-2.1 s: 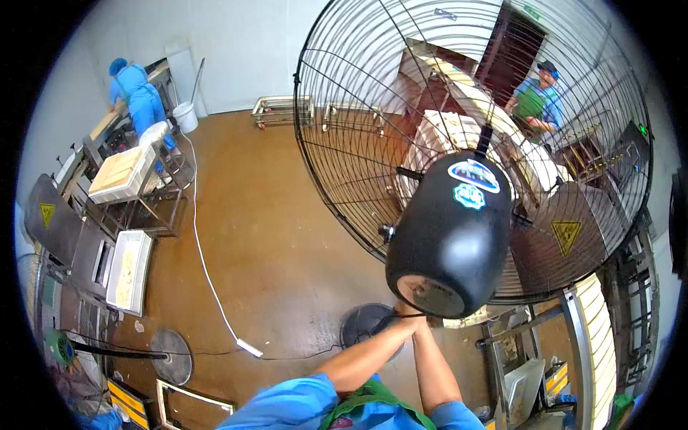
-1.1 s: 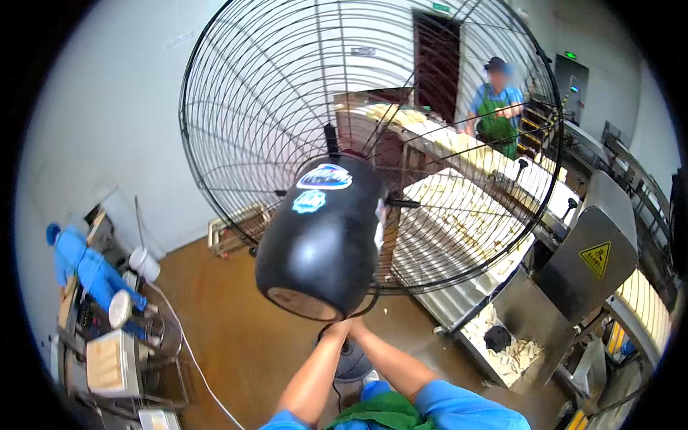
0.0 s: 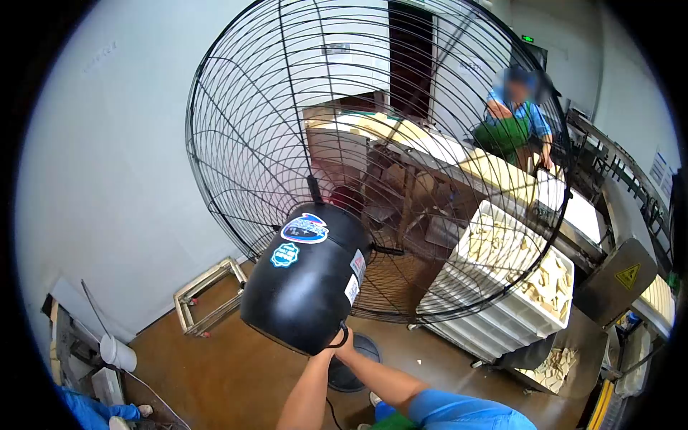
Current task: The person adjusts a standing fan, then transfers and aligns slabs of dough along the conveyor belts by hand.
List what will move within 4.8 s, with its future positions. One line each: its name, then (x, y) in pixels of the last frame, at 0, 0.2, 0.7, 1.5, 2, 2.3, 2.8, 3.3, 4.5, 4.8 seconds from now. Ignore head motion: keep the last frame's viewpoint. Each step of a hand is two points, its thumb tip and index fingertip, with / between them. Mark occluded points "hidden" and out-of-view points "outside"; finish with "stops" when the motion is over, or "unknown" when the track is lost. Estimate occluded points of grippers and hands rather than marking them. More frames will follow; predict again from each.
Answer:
black standing fan: (317, 258) (313, 257) (313, 242) (312, 244) (395, 273) stops
left hand: (341, 323)/(336, 315) (340, 317)/(337, 310) (338, 304)/(334, 298) (377, 340)/(352, 337) outside outside outside unknown
right hand: (326, 327)/(327, 325) (326, 324)/(326, 319) (325, 315)/(330, 312) (365, 380)/(367, 374) outside outside unknown

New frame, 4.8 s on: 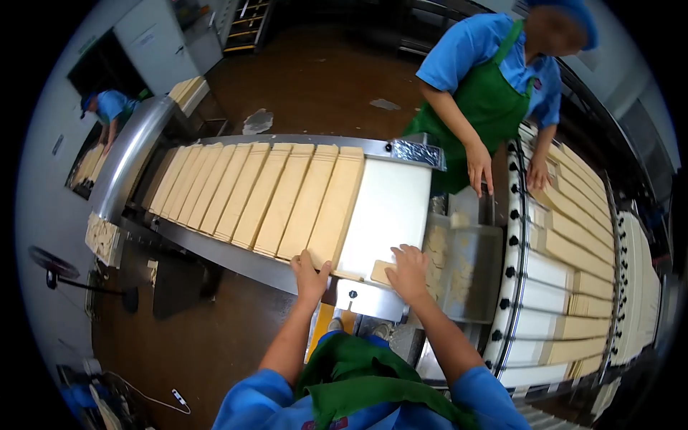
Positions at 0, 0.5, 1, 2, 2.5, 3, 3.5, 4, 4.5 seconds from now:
long pale dough slab: (339, 210) (341, 203) (376, 216) (538, 375) (557, 382) (578, 375) (589, 360) hidden hidden
long pale dough slab: (284, 201) (284, 201) (284, 201) (284, 201) (284, 201) (284, 201) (284, 201) (323, 210) (347, 218)
left hand: (327, 263)/(305, 250) (339, 257)/(312, 241) (348, 260)/(335, 240) (493, 387)/(525, 373) (518, 389)/(533, 387) (533, 382)/(547, 384) (507, 318)/(522, 296) (322, 267)/(291, 252) (323, 261)/(297, 243)
right hand: (386, 271)/(392, 252) (348, 174)/(360, 156) (386, 179)/(406, 163) (558, 370)/(558, 377) (574, 365)/(569, 371) (581, 365)/(588, 366) (554, 331)/(557, 321) (400, 230)/(414, 210) (327, 164)/(338, 145)

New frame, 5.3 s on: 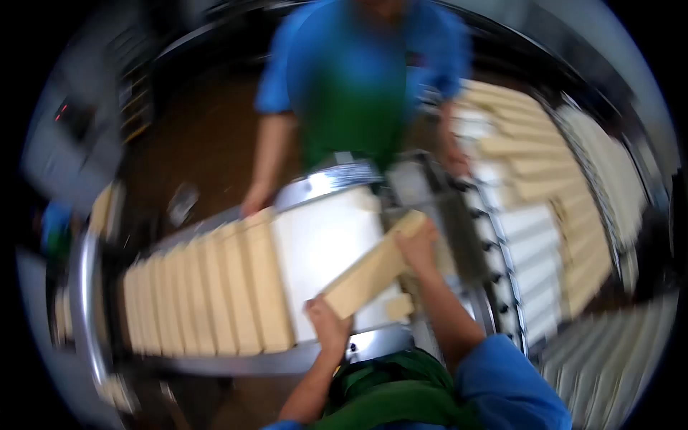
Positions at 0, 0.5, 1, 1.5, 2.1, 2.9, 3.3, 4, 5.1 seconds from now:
long pale dough slab: (371, 271) (545, 220) (563, 209) (541, 214) hidden hidden hidden hidden hidden
long pale dough slab: hidden hidden hidden (389, 248) (273, 289) (241, 293) (320, 269) (567, 235) (576, 227)
left hand: (347, 312)/(323, 294) (494, 244)/(496, 214) (511, 236)/(514, 211) (513, 228)/(519, 213) (304, 328)/(273, 335) (302, 328)/(269, 328) (338, 320)/(309, 304) (516, 273)/(519, 240) (523, 252)/(539, 234)
right hand: (398, 236)/(425, 218) (533, 208)/(544, 213) (554, 201)/(553, 208) (542, 204)/(555, 202) (429, 251)/(432, 228) (252, 242)/(258, 220) (342, 225)/(371, 204) (554, 228)/(555, 235) (568, 218)/(580, 219)

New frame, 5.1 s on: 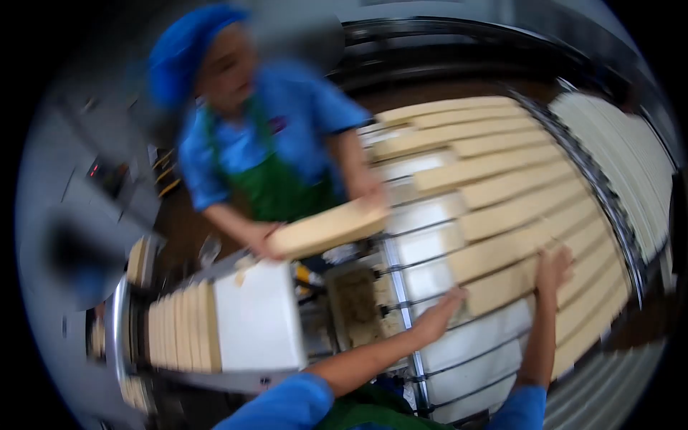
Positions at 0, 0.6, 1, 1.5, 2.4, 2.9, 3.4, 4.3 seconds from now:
long pale dough slab: (206, 326) (206, 326) (226, 324) (232, 323) (341, 323) (469, 340) (494, 330) hidden
long pale dough slab: hidden (185, 332) (185, 332) (185, 332) hidden hidden hidden (204, 329)
left hand: (442, 315)/(464, 292) (270, 344)/(251, 332) (225, 364)/(206, 361) (226, 357)/(210, 355) (288, 357)/(275, 332) (415, 386)/(422, 353) (452, 355)/(470, 337) (219, 368)/(200, 366)
right hand: (543, 251)/(565, 248) (418, 322)/(423, 316) (269, 323)/(271, 318) (200, 301)/(203, 283) (345, 308)/(384, 303) (527, 302)/(533, 306) (528, 297)/(546, 288) (265, 346)/(259, 335)

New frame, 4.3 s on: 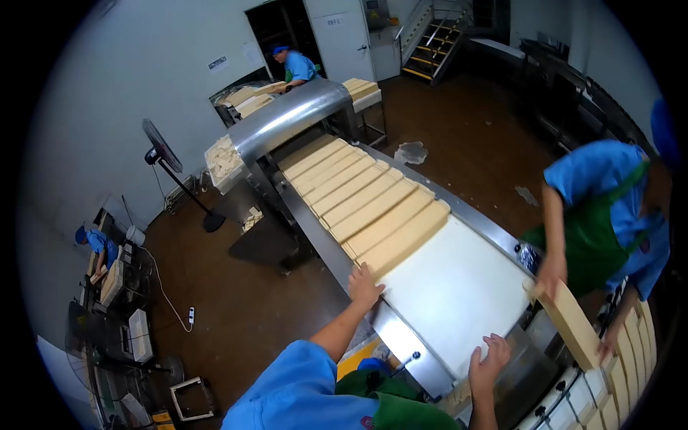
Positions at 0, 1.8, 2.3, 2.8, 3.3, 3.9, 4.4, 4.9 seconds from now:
long pale dough slab: (406, 240) hidden (521, 401) outside outside outside hidden hidden

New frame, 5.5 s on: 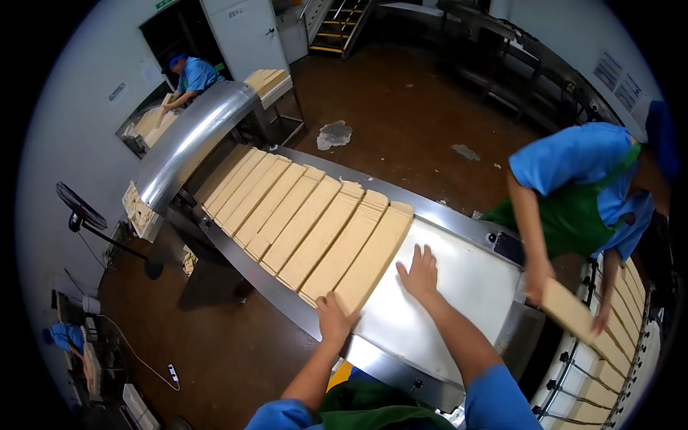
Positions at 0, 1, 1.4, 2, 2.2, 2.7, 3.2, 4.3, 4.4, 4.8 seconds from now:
long pale dough slab: (374, 258) (450, 311) (544, 389) outside outside outside hidden hidden hidden hidden
long pale dough slab: (321, 235) (321, 235) (321, 235) (321, 235) (321, 235) (321, 235) (321, 235) (373, 252) (374, 256) (373, 270)
left hand: (358, 315)/(331, 293) (413, 341)/(408, 310) (503, 393)/(525, 369) outside outside outside (532, 410)/(549, 396) (352, 310)/(331, 286) stops
right hand: (399, 265)/(418, 246) (489, 282)/(514, 280) (566, 389)/(576, 394) outside outside outside (565, 425)/(571, 418) (386, 262)/(407, 240) (382, 238)/(404, 221) (382, 221)/(400, 210)

